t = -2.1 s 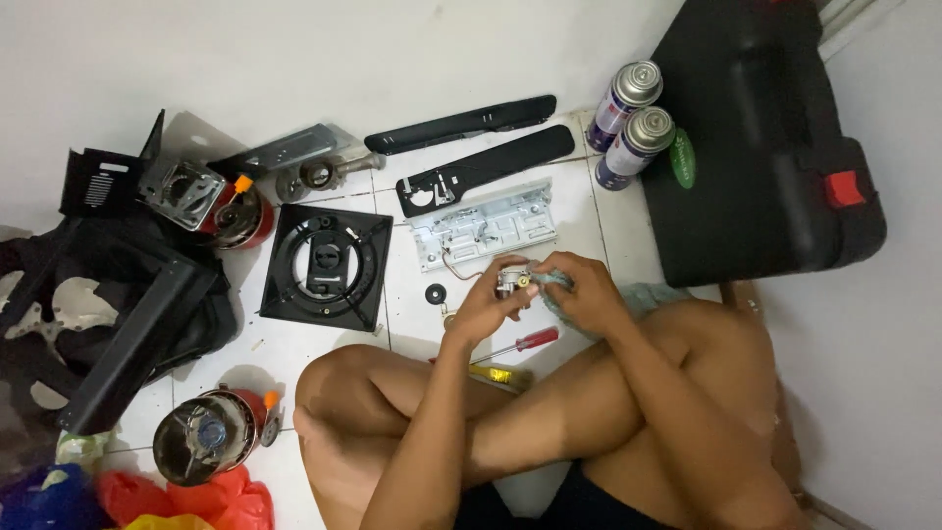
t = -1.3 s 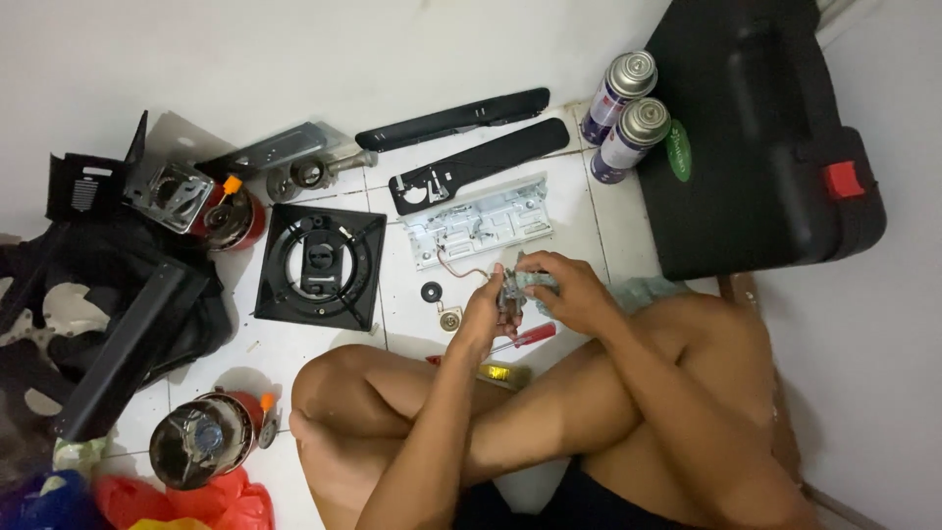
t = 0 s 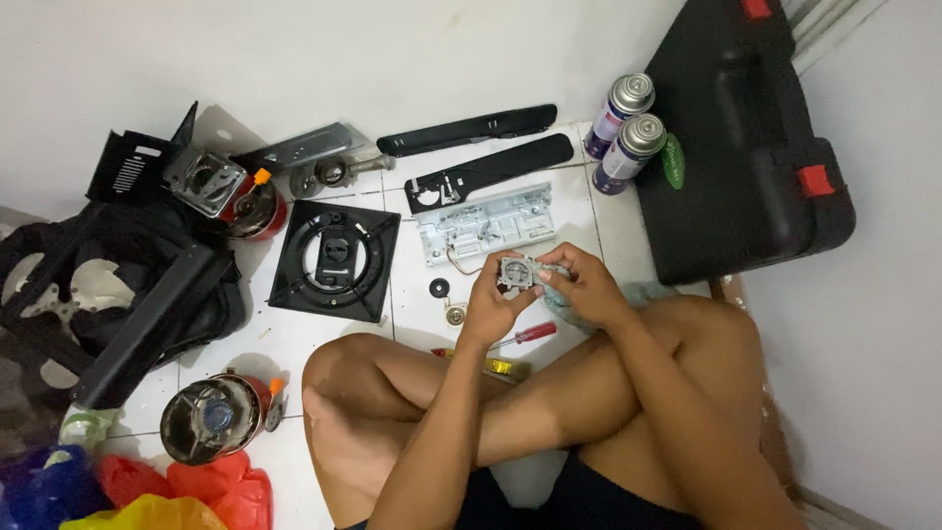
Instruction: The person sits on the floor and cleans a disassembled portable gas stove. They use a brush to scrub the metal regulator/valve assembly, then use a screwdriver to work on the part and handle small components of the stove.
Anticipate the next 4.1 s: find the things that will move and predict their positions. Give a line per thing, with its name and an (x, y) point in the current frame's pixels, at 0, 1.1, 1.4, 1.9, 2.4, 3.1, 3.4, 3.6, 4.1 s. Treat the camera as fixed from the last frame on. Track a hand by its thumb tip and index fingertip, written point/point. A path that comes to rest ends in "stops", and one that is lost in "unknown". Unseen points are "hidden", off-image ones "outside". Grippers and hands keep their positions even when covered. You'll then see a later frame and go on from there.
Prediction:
metal gas valve assembly with brass stem: (517, 274) (524, 273) (520, 275) (507, 268) (520, 280) (519, 282) (524, 281) (520, 282) (453, 259)
gray-green cleaning cloth: (611, 297) (624, 294) (608, 299) (621, 298) (576, 293) (618, 289) (580, 290) (617, 296) (603, 276)
left hand: (542, 293)/(521, 259) (546, 292)/(528, 257) (539, 290)/(523, 258) (523, 281)/(502, 251) (532, 302)/(522, 259) (538, 299)/(523, 251) (537, 302)/(527, 255) (535, 302)/(522, 249) (464, 261)/(457, 240)
right hand: (544, 276)/(541, 265) (545, 275)/(539, 265) (545, 278)/(542, 271) (537, 281)/(539, 273) (547, 278)/(546, 257) (536, 294)/(526, 268) (550, 270)/(553, 244) (534, 296)/(526, 281) (618, 245)/(646, 214)

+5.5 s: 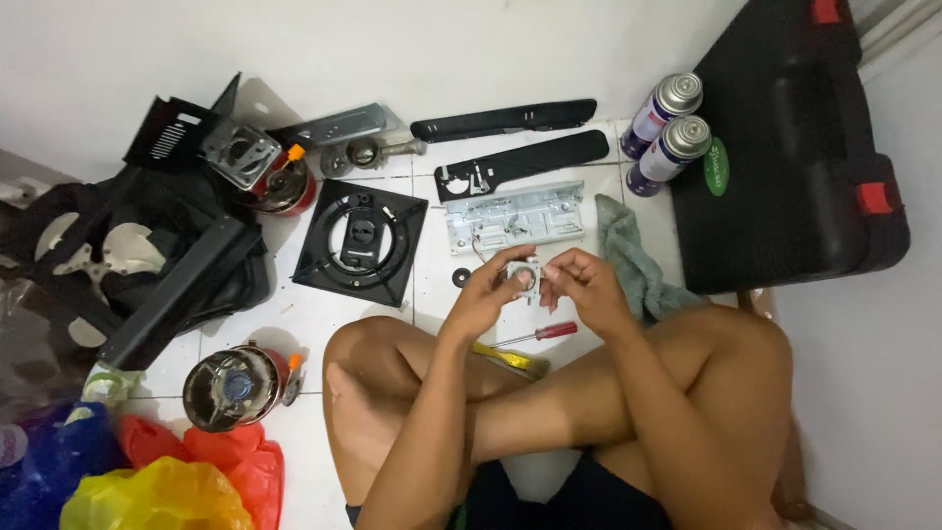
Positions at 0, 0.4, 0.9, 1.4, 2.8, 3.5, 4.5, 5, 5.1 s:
metal gas valve assembly with brass stem: (523, 278) (530, 288) (502, 278) (461, 263) (467, 271) (506, 286) (514, 282) (513, 258) (516, 256)
left hand: (527, 278)/(531, 250) (525, 274)/(541, 269) (492, 255)/(504, 255) (437, 249)/(449, 248) (449, 252)/(461, 254) (513, 273)/(524, 273) (515, 267)/(524, 272) (500, 253)/(505, 241) (504, 250)/(507, 239)
right hand: (551, 268)/(547, 272) (546, 260)/(542, 268) (546, 260)/(541, 258) (540, 295)/(536, 296) (520, 290)/(524, 301) (524, 259)/(519, 252) (522, 254)/(521, 258) (543, 252)/(539, 251) (541, 257)/(539, 252)

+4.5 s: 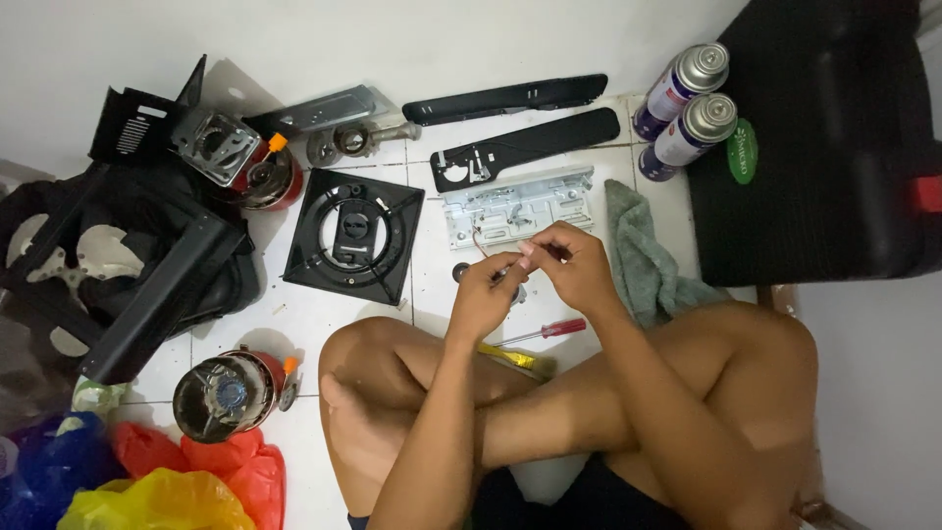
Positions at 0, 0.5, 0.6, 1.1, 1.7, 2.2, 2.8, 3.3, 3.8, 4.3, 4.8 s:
metal gas valve assembly with brass stem: (518, 280) (517, 254) (521, 252) (525, 252) (528, 251) (536, 255) (527, 251) (524, 255) (525, 258) (521, 261) (484, 246)
left hand: (519, 264)/(529, 268) (504, 248)/(509, 235) (508, 246)/(510, 233) (521, 258)/(514, 229) (532, 276)/(520, 238) (537, 280)/(528, 240) (525, 273)/(519, 241) (519, 273)/(513, 243) (514, 273)/(513, 244) (510, 270)/(507, 245) (476, 255)/(470, 230)
right hand: (527, 249)/(526, 254) (550, 247)/(545, 245) (548, 252)/(545, 247) (535, 251)/(529, 243) (532, 254)/(528, 248) (533, 260)/(536, 252) (534, 255)/(529, 251) (529, 257)/(528, 256) (560, 250)/(554, 246) (573, 244)/(566, 239) (561, 285)/(553, 278)

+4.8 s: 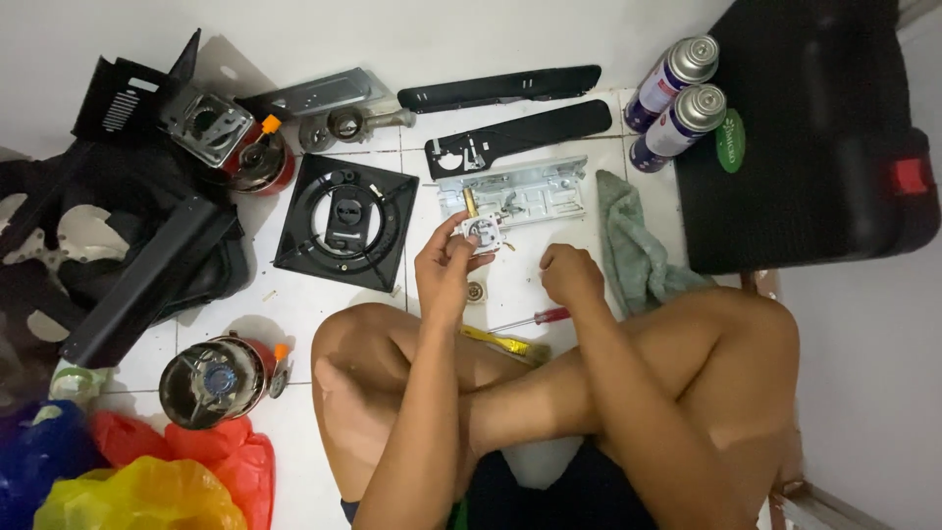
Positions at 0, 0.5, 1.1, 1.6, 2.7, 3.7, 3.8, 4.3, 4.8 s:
metal gas valve assembly with brass stem: (480, 231) (477, 237) (504, 245) (504, 243) (517, 249) stops
left hand: (472, 240)/(466, 215) (467, 242)/(469, 212) (488, 253)/(491, 222) (492, 252)/(491, 223) (513, 264)/(506, 223) (519, 259)/(507, 222) (517, 260)/(507, 222) (513, 262)/(506, 231) (515, 261)/(505, 231)
right hand: (554, 274)/(546, 267) (538, 285)/(535, 273) (533, 274)/(527, 277) (542, 240)/(540, 238) (526, 252)/(525, 254) stops

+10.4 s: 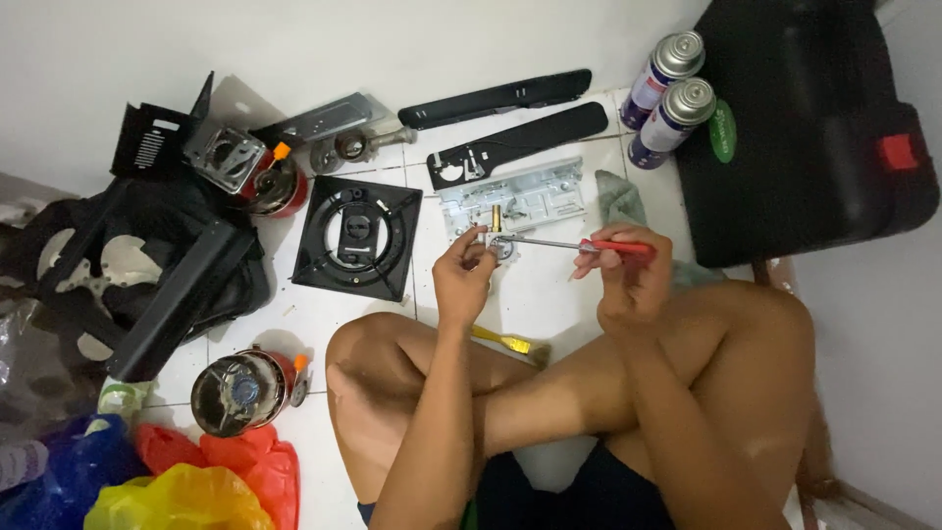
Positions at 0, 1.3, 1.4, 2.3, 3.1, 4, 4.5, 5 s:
metal gas valve assembly with brass stem: (497, 243) (485, 240) (486, 240) (480, 236) (485, 236) (473, 233) (451, 230) (450, 232)
red-handled screwdriver: (583, 246) (582, 244) (580, 247) (577, 252) (576, 248) (572, 262) (545, 277) (541, 284)
left hand: (489, 256)/(483, 230) (474, 248)/(470, 228) (476, 246)/(472, 228) (474, 244)/(470, 227) (478, 246)/(472, 227) (468, 244)/(460, 225) (446, 241)/(432, 224) (446, 243)/(432, 225)
right hand: (612, 251)/(615, 235) (630, 230)/(624, 223) (628, 231)/(620, 225) (628, 235)/(618, 230) (626, 229)/(616, 226) (620, 255)/(615, 241) (577, 282)/(580, 267) (555, 295)/(580, 276)

